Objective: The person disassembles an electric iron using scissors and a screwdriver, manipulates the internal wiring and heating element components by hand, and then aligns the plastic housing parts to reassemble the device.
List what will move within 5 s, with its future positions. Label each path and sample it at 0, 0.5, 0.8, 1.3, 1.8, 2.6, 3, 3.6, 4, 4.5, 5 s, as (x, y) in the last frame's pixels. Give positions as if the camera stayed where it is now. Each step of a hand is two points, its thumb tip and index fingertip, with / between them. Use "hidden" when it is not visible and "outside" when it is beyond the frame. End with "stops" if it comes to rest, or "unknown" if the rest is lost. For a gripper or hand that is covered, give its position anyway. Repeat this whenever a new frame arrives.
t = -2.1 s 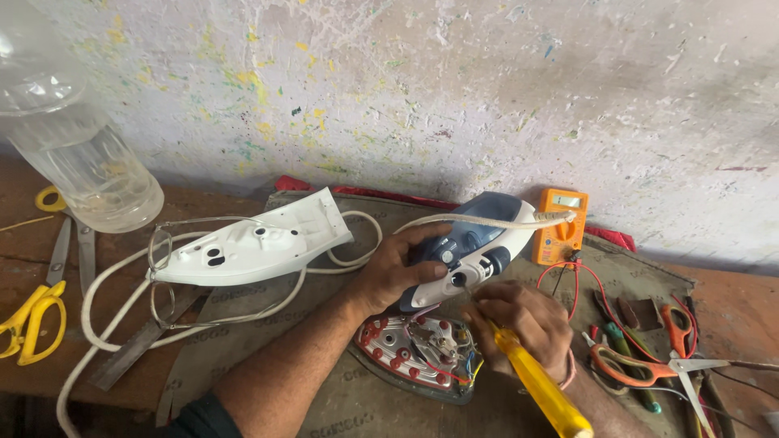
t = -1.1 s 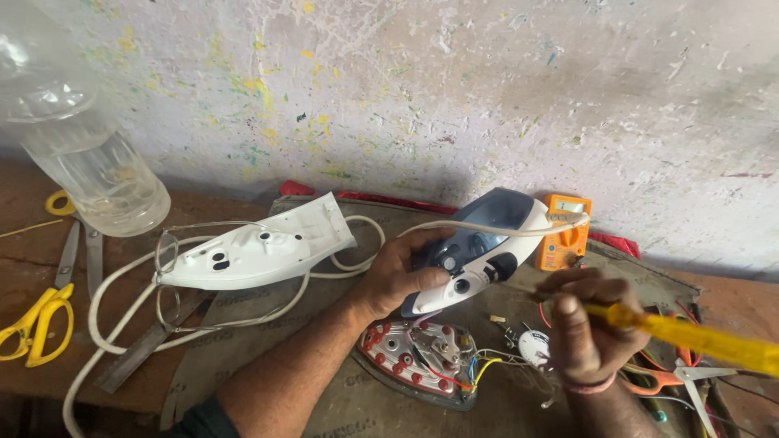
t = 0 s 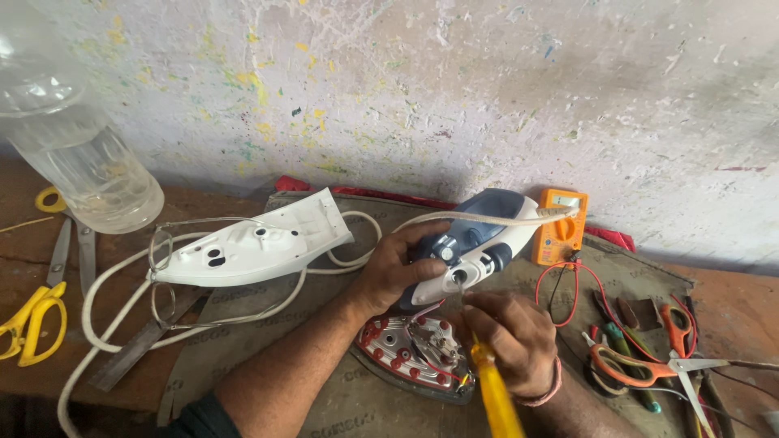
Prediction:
yellow-handled screwdriver: (487, 369) (511, 348) (535, 335) (518, 319) (542, 324) (608, 307) (522, 330) (533, 295) (465, 278) (456, 284) (459, 286)
left hand: (442, 271)/(450, 232) (444, 271)/(455, 246) (444, 270)/(456, 247) (447, 274)/(459, 246) (446, 273)/(457, 247) (441, 273)/(455, 240) (440, 271)/(452, 241) (431, 252)/(447, 246) (441, 258)/(449, 253) stops
right hand: (458, 317)/(473, 312) (464, 301)/(480, 300) (477, 290)/(491, 290) (471, 288)/(484, 285) (477, 285)/(489, 286) (539, 284)/(544, 282) (470, 298)/(486, 293) (529, 276)/(524, 247) (481, 268)/(477, 220) (482, 254)/(476, 218) (482, 257)/(477, 226)

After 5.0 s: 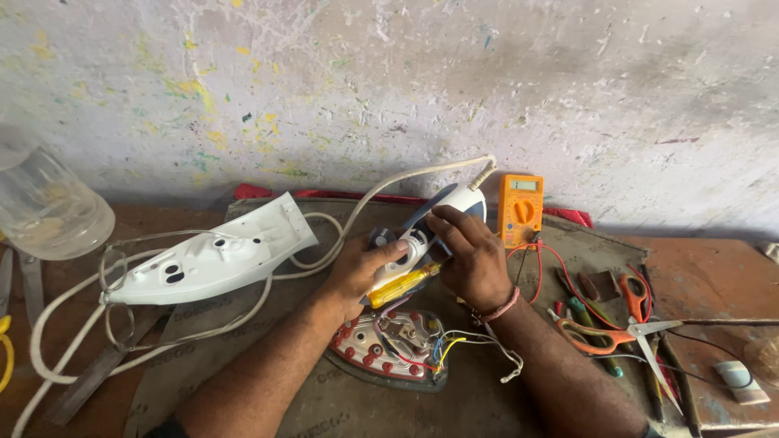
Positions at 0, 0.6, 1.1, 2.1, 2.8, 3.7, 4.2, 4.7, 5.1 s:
yellow-handled screwdriver: (419, 276) (415, 282) (415, 287) (447, 272) (437, 267) (450, 257) (448, 293) (435, 285) (456, 273)
left hand: (401, 247)/(409, 245) (400, 247)/(407, 244) (402, 250)/(409, 247) (408, 257)/(411, 242) (412, 262)/(415, 244) (416, 266)/(419, 247) (412, 262)/(414, 243) stops
right hand: (439, 246)/(430, 216) (435, 247)/(426, 221) (440, 248)/(426, 224) (431, 256)/(425, 230) (431, 257)/(429, 237) (440, 256)/(440, 242) (432, 274)/(423, 242) (440, 276)/(423, 249) (436, 267)/(431, 238)

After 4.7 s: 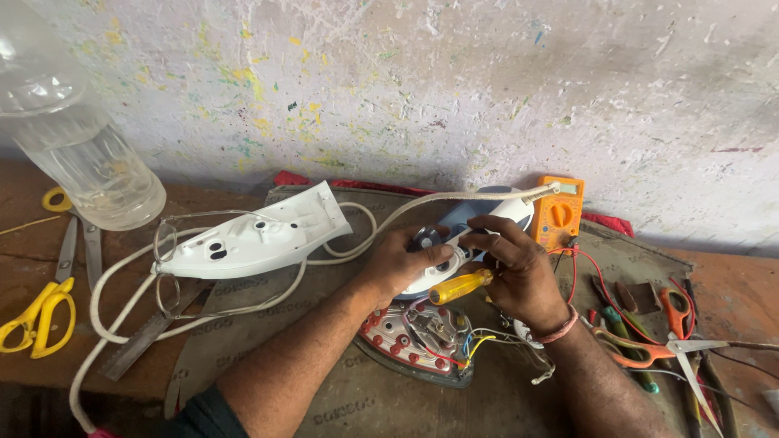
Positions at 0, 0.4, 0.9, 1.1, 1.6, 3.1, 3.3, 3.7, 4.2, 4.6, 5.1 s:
yellow-handled screwdriver: (472, 281) (495, 271) (486, 261) (506, 264) (678, 272) (583, 263) (587, 263) (586, 262) (579, 266) (588, 255) (548, 261)
blue and white iron housing with cord: (463, 241) (465, 241) (467, 241) (466, 242) (472, 230) (469, 229) (470, 229) (472, 231) (471, 231) (471, 229) (468, 213)
left hand: (448, 250)/(452, 238) (450, 255)/(452, 240) (450, 257)/(453, 239) (449, 255)/(452, 240) (418, 230)/(445, 223) (427, 246)/(433, 215) (426, 248)/(433, 215) (427, 250)/(434, 218) (429, 248)/(435, 215) (429, 248)/(434, 217) (411, 210)/(417, 213)
right hand: (477, 273)/(462, 244) (475, 264)/(472, 233) (473, 259)/(472, 240) (500, 255)/(494, 239) (650, 247)/(591, 255) (506, 244)/(505, 245) (509, 245)/(507, 248) (508, 246)/(507, 249) (505, 241)/(502, 243) (521, 234)/(515, 238) (541, 221)/(542, 203)

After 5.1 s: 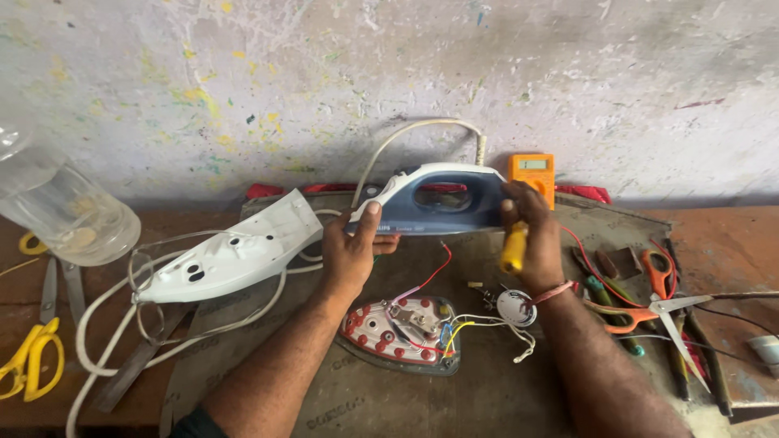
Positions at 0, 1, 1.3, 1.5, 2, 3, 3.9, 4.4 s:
yellow-handled screwdriver: (516, 240) (628, 254) (552, 250) (543, 255) (518, 264) (539, 247) (534, 244) (541, 233)
blue and white iron housing with cord: (432, 202) (443, 233) (450, 233) (444, 228) (454, 221) stops
left hand: (374, 207)/(385, 209) (384, 211)/(392, 203) (389, 214)/(393, 206) (386, 212)/(389, 207) (391, 210)/(394, 210) (389, 212)/(393, 216) (387, 210)/(392, 226) (388, 211)/(394, 219)
right hand: (504, 201)/(504, 183) (578, 189)/(550, 181) (487, 227)/(483, 229) (473, 235)/(482, 229) (468, 230)/(473, 225) (475, 227)/(475, 220) (475, 217)/(478, 211) (476, 221)/(475, 215)

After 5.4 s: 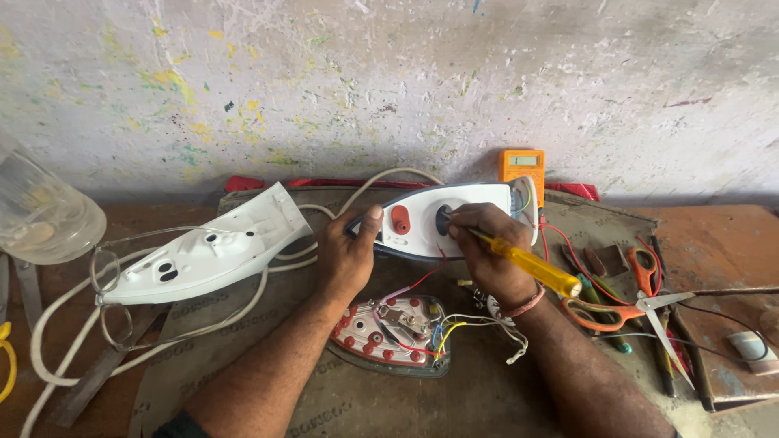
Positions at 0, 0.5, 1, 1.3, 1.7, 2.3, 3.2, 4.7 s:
yellow-handled screwdriver: (511, 253) (524, 228) (513, 225) (509, 229) (511, 227) (527, 240) (494, 225) (513, 256)

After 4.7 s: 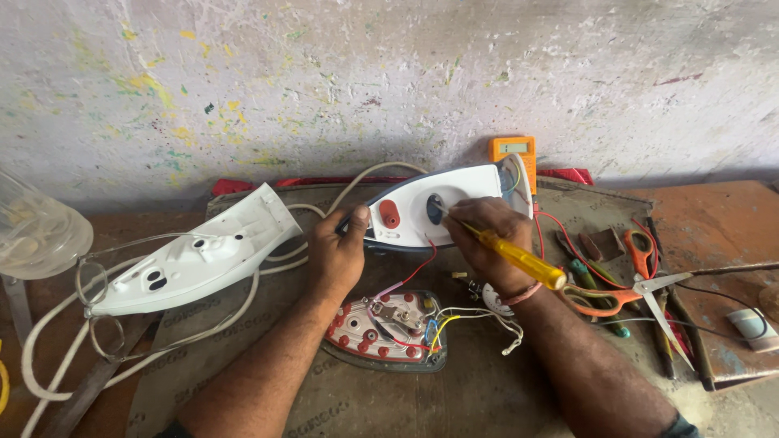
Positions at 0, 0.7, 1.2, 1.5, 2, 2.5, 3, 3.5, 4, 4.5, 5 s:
yellow-handled screwdriver: (502, 246) (521, 260) (477, 281) (490, 269) (523, 262) (498, 247) (526, 249) (524, 256) (557, 271) (488, 241) (475, 273)
blue and white iron housing with cord: (438, 209) (436, 219) (444, 218) (444, 216) (445, 228) (447, 222) (447, 225) (439, 239) (444, 233) stops
left hand: (364, 210)/(366, 210) (365, 211)/(366, 207) (372, 214)/(370, 210) (370, 214)/(368, 210) (373, 217)/(371, 211) (376, 219)/(374, 209) (374, 216)/(370, 204) (369, 199)/(368, 194) (347, 195)/(342, 183) (371, 212)/(357, 190) (372, 209)/(359, 190)
right hand: (445, 225)/(452, 218) (453, 239)/(457, 231) (418, 265)/(418, 255) (428, 261)/(429, 252) (445, 241)/(450, 235) (435, 235)/(440, 230) (456, 228)/(458, 224) (513, 197)/(516, 185) (496, 228)/(483, 204) (434, 275)/(429, 270) (428, 305)/(424, 293)

